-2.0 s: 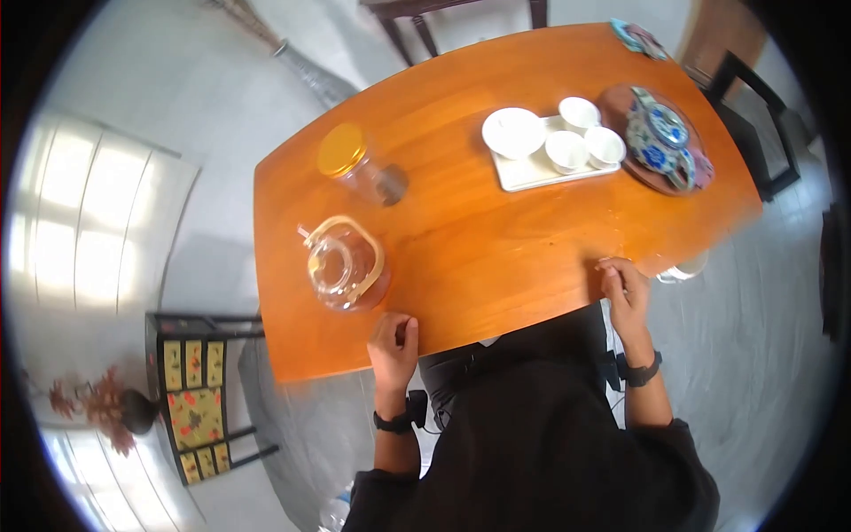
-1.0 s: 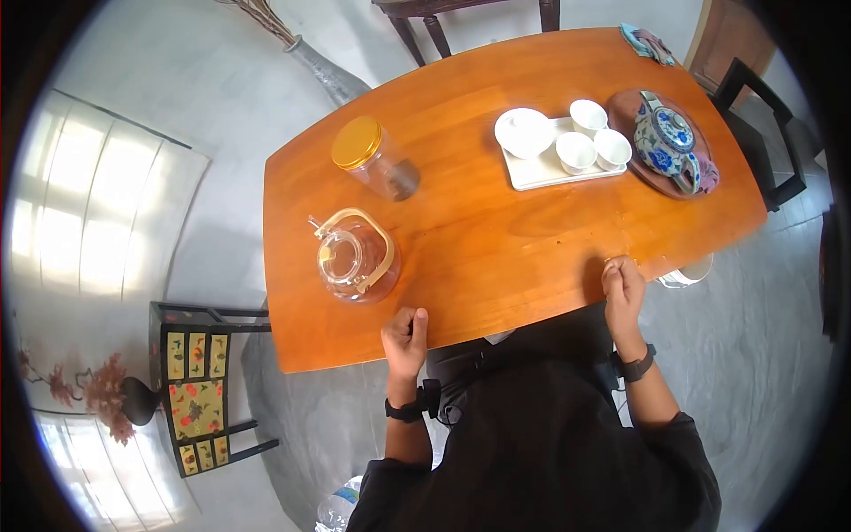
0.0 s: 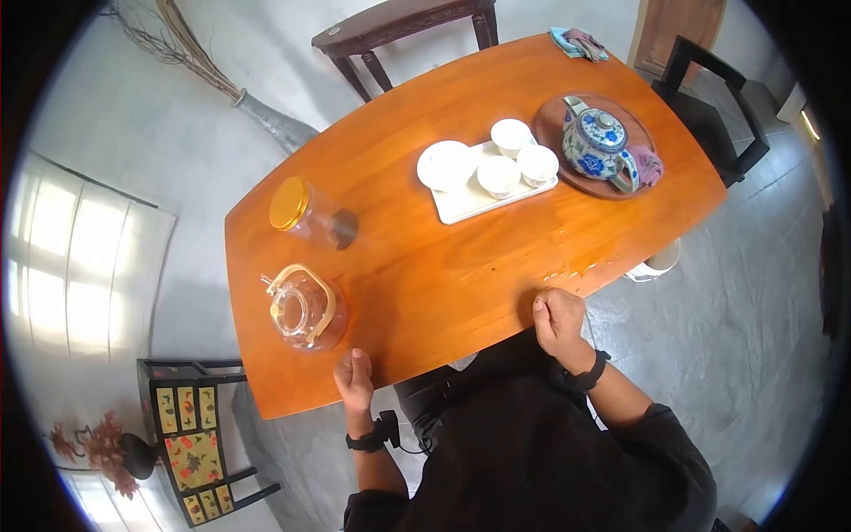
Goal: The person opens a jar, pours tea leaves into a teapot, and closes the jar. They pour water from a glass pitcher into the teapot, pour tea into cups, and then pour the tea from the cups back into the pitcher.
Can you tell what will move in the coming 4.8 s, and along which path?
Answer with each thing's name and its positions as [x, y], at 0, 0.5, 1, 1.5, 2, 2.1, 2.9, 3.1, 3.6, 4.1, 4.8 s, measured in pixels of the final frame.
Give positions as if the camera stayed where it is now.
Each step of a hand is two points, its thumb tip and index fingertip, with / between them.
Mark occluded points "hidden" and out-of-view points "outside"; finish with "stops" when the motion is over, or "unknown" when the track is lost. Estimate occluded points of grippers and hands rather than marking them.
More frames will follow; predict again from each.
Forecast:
blue and white floral teapot: [593, 145] [593, 145] [593, 145] [593, 145] [593, 145] [593, 145] [593, 145] [593, 146] [592, 145] [621, 184] [585, 236]
blue and white teapot lid: [602, 129] [602, 129] [602, 129] [602, 129] [602, 129] [602, 129] [601, 130] [601, 130] [600, 129] [632, 169] [595, 222]
right hand: [541, 299]/[543, 305] [615, 251]/[608, 259] [636, 232]/[639, 209] [579, 170]/[579, 151] [548, 164]/[547, 149] [554, 178]/[553, 170] [615, 149]/[633, 131] [617, 148]/[629, 153] [622, 147]/[627, 167] [657, 193]/[662, 224] [625, 244]/[629, 278]

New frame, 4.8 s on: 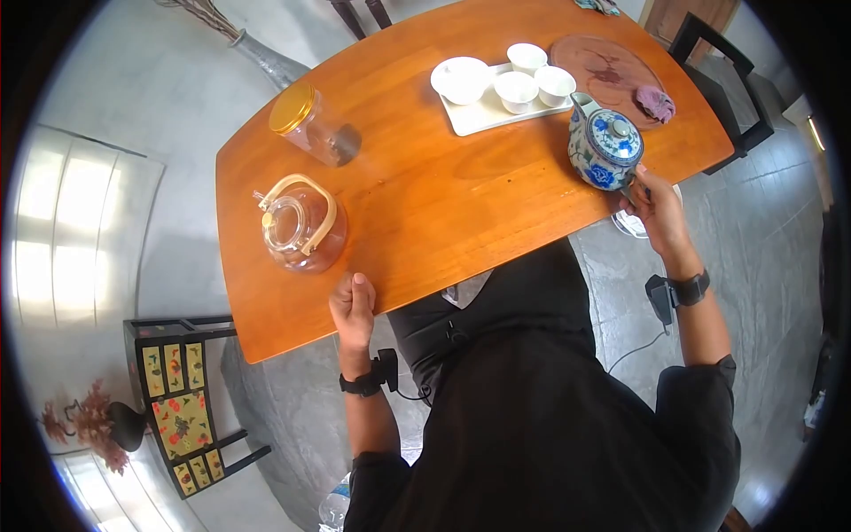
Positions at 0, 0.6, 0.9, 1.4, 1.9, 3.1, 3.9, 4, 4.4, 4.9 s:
blue and white teapot lid: [614, 136] [617, 137] [612, 133] [492, 207] [511, 203] [520, 206] stops
clear tea leaf jar: [324, 133] [324, 133] [324, 133] [324, 133] [324, 133] [326, 132] [489, 287] [551, 265] [565, 268] [548, 270]
gold jar lid: [293, 108] [293, 108] [293, 108] [293, 108] [293, 108] [297, 95] [402, 296] [391, 272] [395, 275] [380, 271]
left hand: [360, 271]/[367, 298] [358, 273]/[365, 299] [360, 272]/[367, 299] [423, 259]/[415, 259] [471, 216]/[461, 199] [324, 119]/[300, 78] [449, 322]/[413, 248] [427, 292]/[400, 236] [423, 288]/[405, 244] [380, 269]/[377, 235]
right hand: [645, 160]/[650, 196] [648, 151]/[657, 161] [611, 126]/[621, 112] [500, 197]/[502, 184] [515, 193]/[518, 182] [532, 240]/[541, 201] [494, 337]/[514, 236] [539, 319]/[575, 217] [558, 317]/[594, 219] [540, 321]/[567, 219]

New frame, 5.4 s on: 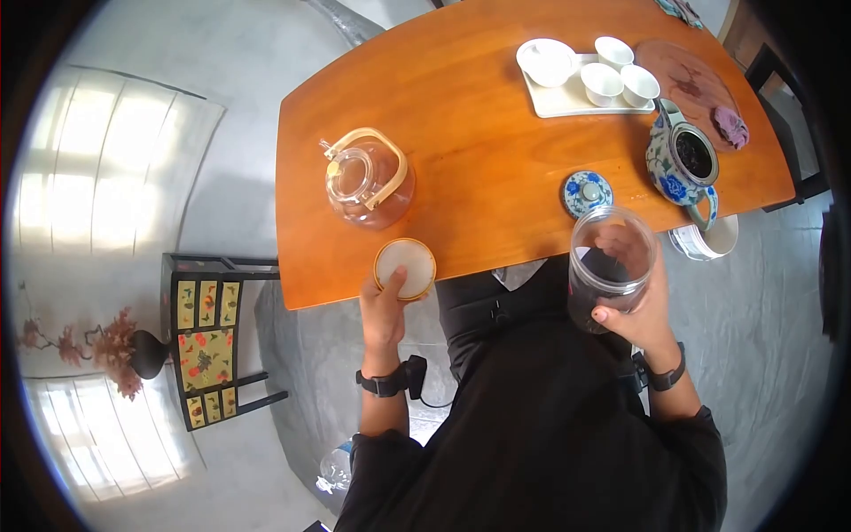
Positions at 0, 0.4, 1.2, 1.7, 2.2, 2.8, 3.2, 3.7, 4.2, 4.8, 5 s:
clear tea leaf jar: [609, 271] [692, 242] [729, 162] [740, 152] [737, 143] [731, 138] [731, 132] [731, 128] [738, 130] [739, 110] [713, 154]
gold jar lid: [404, 269] [389, 259] [396, 250] stops
left hand: [398, 262]/[407, 250] [392, 263]/[366, 255] [693, 154]/[713, 158] [731, 176]/[756, 179] [731, 167]/[748, 166] [717, 168]/[735, 159] [709, 166]/[723, 154] [691, 170]/[709, 156] [691, 168]/[704, 157] [656, 125]/[658, 111] [549, 214]/[543, 188]
right hand: [596, 311]/[628, 214] [682, 283]/[718, 189] [742, 179]/[737, 120] [752, 177]/[731, 119] [750, 168]/[721, 112] [751, 169]/[716, 106] [751, 171]/[716, 98] [749, 165]/[725, 103] [752, 159]/[732, 99] [741, 170]/[746, 71] [709, 231]/[724, 87]

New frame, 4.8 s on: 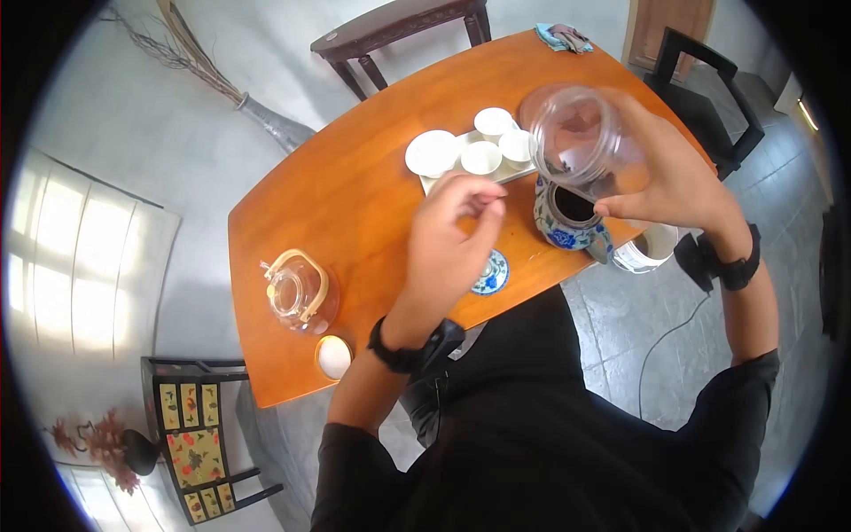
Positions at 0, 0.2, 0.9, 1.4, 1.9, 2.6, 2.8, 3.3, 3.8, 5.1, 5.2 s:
clear tea leaf jar: [592, 149] [548, 219] [437, 380] [422, 390] [431, 372] [447, 373] [434, 359] [312, 210] stops
gold jar lid: [334, 356] [334, 356] [332, 359] [381, 414] [382, 395] [415, 371] [396, 362] hidden hidden [279, 190] [279, 190]
left hand: [501, 208]/[499, 195] [415, 315]/[403, 297] [351, 365]/[325, 359] [402, 427]/[365, 389] [415, 401]/[373, 354] [435, 381]/[414, 338] [411, 370]/[392, 319] [314, 181]/[287, 159] [328, 184]/[285, 152] [323, 308]/[292, 284] [325, 310]/[293, 286]
right hand: [604, 209]/[589, 106] [533, 301]/[546, 150] [436, 423]/[415, 350] [425, 419]/[397, 354] [425, 415]/[409, 340] [430, 396]/[417, 342] [421, 393]/[415, 314] [528, 330]/[535, 297] [473, 274]/[484, 259] [259, 288]/[266, 293] [261, 287]/[269, 294]

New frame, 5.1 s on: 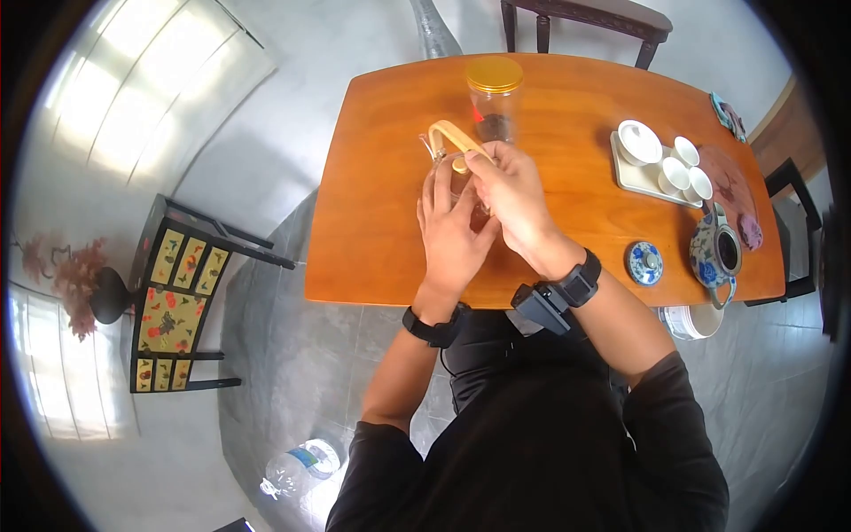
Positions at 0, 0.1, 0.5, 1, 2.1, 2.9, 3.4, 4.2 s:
glass pitcher with bamboo handle: [461, 186] [464, 190] [518, 190] [752, 252] [777, 305] [776, 296] [781, 297] [701, 244]
left hand: [500, 216]/[483, 172] [504, 220]/[486, 174] [560, 232]/[545, 169] [728, 310]/[777, 257] [758, 331]/[792, 309] [756, 336]/[790, 294] [759, 330]/[795, 297] [683, 300]/[717, 255]
right hand: [470, 151]/[468, 163] [477, 151]/[475, 166] [563, 143]/[554, 165] [811, 241]/[801, 246] [809, 278]/[800, 287] [802, 260]/[793, 267] [811, 263]/[801, 275] [764, 228]/[748, 226]

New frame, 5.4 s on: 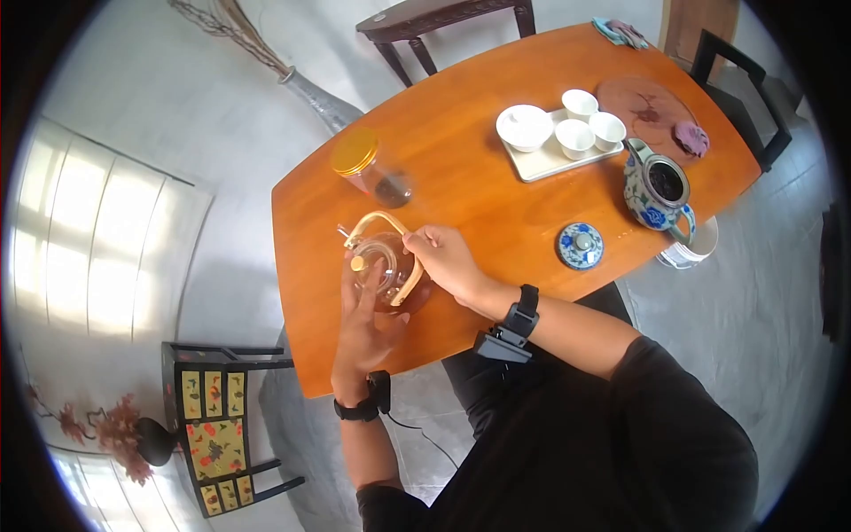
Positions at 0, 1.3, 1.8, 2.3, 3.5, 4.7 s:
blue and white teapot lid: [580, 245] [660, 178] stops
white porcelain gaiwan lid: [524, 125] [524, 125] [524, 125] [535, 120] [559, 314] [469, 292]
left hand: [407, 317]/[384, 258] [604, 305]/[604, 258] [650, 267]/[658, 219] [563, 127]/[548, 109] [546, 312]/[551, 300] [439, 336]/[430, 314]
right hand: [408, 235]/[410, 253] [670, 165]/[674, 159] [673, 173]/[680, 165] [710, 255]/[709, 252] [561, 343]/[559, 268] [549, 283]/[552, 237]

